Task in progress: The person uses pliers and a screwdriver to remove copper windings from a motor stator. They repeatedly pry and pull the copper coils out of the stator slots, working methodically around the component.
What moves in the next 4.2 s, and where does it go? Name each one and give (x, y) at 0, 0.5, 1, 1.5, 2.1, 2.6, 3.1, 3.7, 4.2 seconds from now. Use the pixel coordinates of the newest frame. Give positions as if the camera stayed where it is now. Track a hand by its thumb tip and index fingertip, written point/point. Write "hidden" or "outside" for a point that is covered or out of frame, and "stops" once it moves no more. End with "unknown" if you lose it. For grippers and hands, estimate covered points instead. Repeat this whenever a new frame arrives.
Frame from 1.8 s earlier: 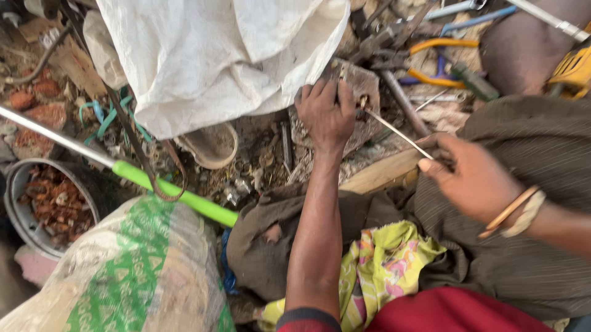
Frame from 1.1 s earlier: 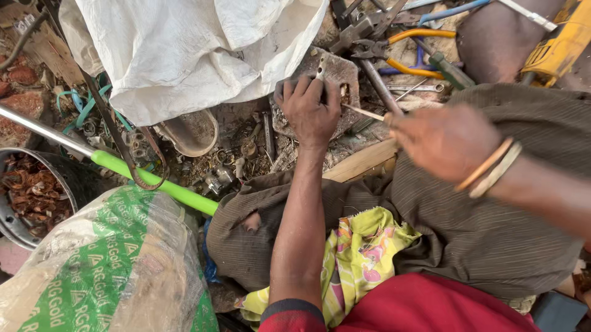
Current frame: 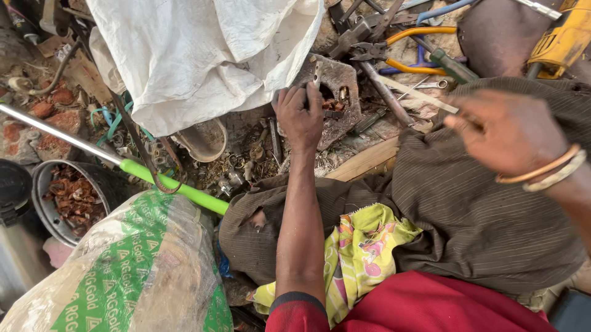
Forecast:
copper-wound motor stator: (323, 99) (312, 107) (318, 109) (319, 113) (316, 110) (314, 109) (313, 105) (322, 106) (324, 108)
yellow-handled pliers: (397, 51) (397, 51) (392, 49) (409, 10) (387, 100) (372, 99) (379, 92) (383, 87) (390, 91)
long thin screwdriver: (434, 101) (454, 47) (436, 49) (415, 51) stops
left hand: (312, 85)/(313, 99) (327, 133)/(295, 111) (340, 145)/(290, 103) (340, 147)/(287, 96) (340, 143)/(285, 93) (339, 140)/(284, 94) (344, 137)/(282, 92) (351, 132)/(294, 93) (354, 135)/(296, 95)
right hand: (450, 119)/(455, 101) (466, 61)/(461, 35) (410, 77)/(408, 32) (412, 36)/(420, 19) (403, 102)/(391, 86) (407, 90)/(376, 84) (391, 101)/(392, 90) (418, 82)/(402, 76) (406, 107)/(416, 87)

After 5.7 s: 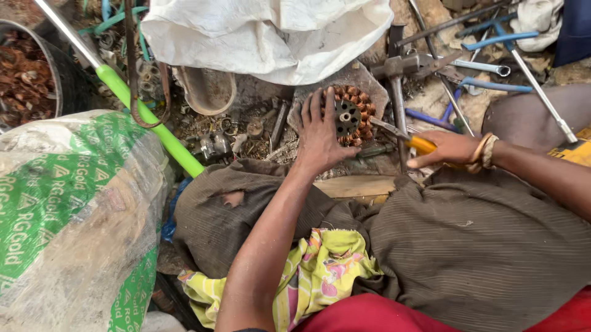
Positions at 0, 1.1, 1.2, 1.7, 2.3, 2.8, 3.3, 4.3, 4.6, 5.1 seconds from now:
copper-wound motor stator: (346, 116) (344, 123) (345, 121) (344, 111) (347, 110) (345, 118) (347, 121) (345, 145) stops
yellow-handled pliers: (413, 140) (417, 146) (422, 148) (416, 138) (414, 132) (418, 125) (416, 132) (402, 161) (403, 149) (468, 117)
left hand: (360, 151)/(328, 86) (321, 99)/(315, 99) (321, 98)/(312, 89) (338, 137)/(313, 92) (335, 147)/(316, 90) (336, 150)/(317, 92) (336, 150)/(316, 95) (355, 113)/(346, 110) (67, 18)/(66, 26) (331, 126)/(325, 83)
right hand: (412, 160)/(417, 150) (421, 162)/(406, 139) (425, 161)/(409, 137) (420, 152)/(410, 142) (409, 147)/(418, 142) (428, 135)/(417, 109) (417, 140)/(425, 133) (398, 170)/(401, 161) (400, 162)/(402, 154) (462, 125)/(465, 120)

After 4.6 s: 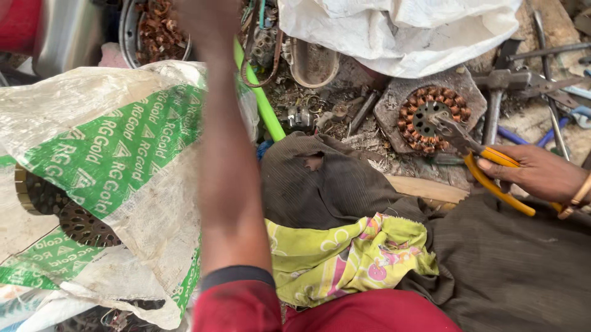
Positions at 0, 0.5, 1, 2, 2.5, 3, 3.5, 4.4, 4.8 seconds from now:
copper-wound motor stator: (432, 119) (432, 119) (445, 101) (440, 107) (439, 109) (437, 112) (438, 113) (440, 100) (437, 114)
yellow-handled pliers: (480, 157) (559, 143) (501, 159) (494, 160) (501, 145) (509, 138) (499, 154) (485, 163) (500, 168)
left hand: outside (411, 119)/(416, 79) (409, 153)/(419, 80) (423, 159)/(419, 87) (425, 158)/(420, 86) (425, 158)/(420, 87) (428, 157)/(420, 89) (456, 131)/(441, 131) (420, 96)/(406, 95)
right hand: (475, 167)/(476, 164) (550, 150)/(553, 148) (507, 175)/(494, 155) (489, 174)/(500, 181) (508, 156)/(507, 138) (508, 146)/(510, 122) (493, 172)/(513, 172) (489, 177)/(479, 158) (501, 177)/(498, 164)

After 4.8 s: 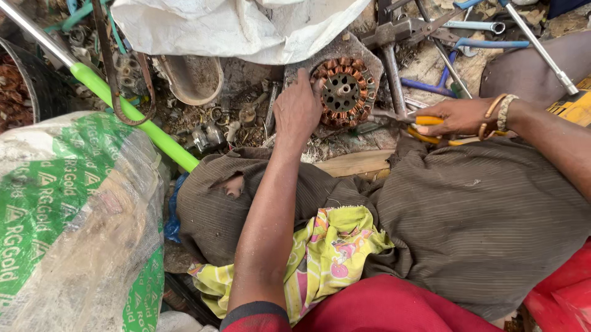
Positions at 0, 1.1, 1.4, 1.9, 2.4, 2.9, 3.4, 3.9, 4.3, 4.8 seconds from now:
copper-wound motor stator: (343, 92) (341, 94) (345, 92) (342, 94) (344, 97) (335, 86) (341, 91) (339, 96) (334, 103) (343, 94)
yellow-handled pliers: (416, 122) (410, 116) (417, 93) (410, 91) (416, 115) (401, 125) (415, 118) (413, 115) (405, 124) (423, 88)
left hand: (320, 78)/(307, 79) (341, 130)/(303, 75) (345, 129)/(306, 73) (345, 129)/(305, 74) (347, 128)/(305, 76) (358, 101)/(360, 90) (324, 74)/(313, 68) (326, 104)/(302, 90) (329, 135)/(300, 87) (337, 124)/(305, 78)
right hand: (420, 132)/(415, 117) (402, 131)/(410, 118) (426, 96)/(423, 84) (420, 94)/(398, 81) (404, 135)/(431, 130) (403, 142)/(392, 120) (417, 131)/(412, 116) (414, 127)/(411, 121) (403, 145)/(403, 127) (432, 92)/(419, 76)

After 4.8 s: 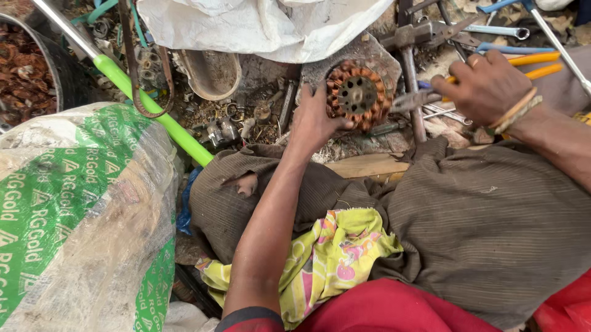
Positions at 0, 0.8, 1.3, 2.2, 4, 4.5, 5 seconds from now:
copper-wound motor stator: (357, 95) (359, 92) (360, 93) (358, 94) (359, 107) stops
yellow-handled pliers: (439, 92) (441, 108) (437, 99) (432, 114) (412, 138) (408, 144) (452, 81)
left hand: (349, 125)/(319, 79) (354, 124)/(321, 80) (355, 124)/(322, 80) (353, 124)/(321, 80) (373, 106)/(368, 93) unknown
right hand: (447, 96)/(434, 80) (436, 120)/(434, 101) (452, 102)/(439, 87) (430, 129)/(444, 119) (400, 159)/(418, 153) (401, 153)/(393, 150) (448, 95)/(438, 87)

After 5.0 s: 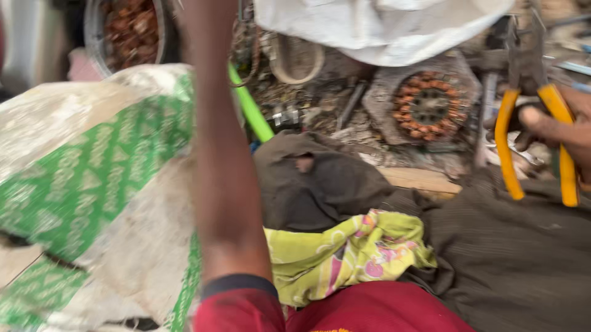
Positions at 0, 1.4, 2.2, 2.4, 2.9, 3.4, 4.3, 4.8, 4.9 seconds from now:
copper-wound motor stator: (429, 105) (424, 94) (426, 100) (423, 99) (421, 100) (420, 99) (420, 99) (423, 101) (427, 95)
yellow-handled pliers: (528, 101) (486, 139) (493, 126) (491, 119) (485, 128) (479, 126) (490, 120) (485, 137) (487, 130)
right hand: (522, 113)/(511, 106) (485, 149)/(485, 140) (500, 120)/(510, 116) (500, 120)/(501, 107) (485, 134)/(475, 108) (483, 131)/(461, 108) (496, 127)/(478, 104) (481, 146)/(489, 137) (476, 148)/(489, 142)

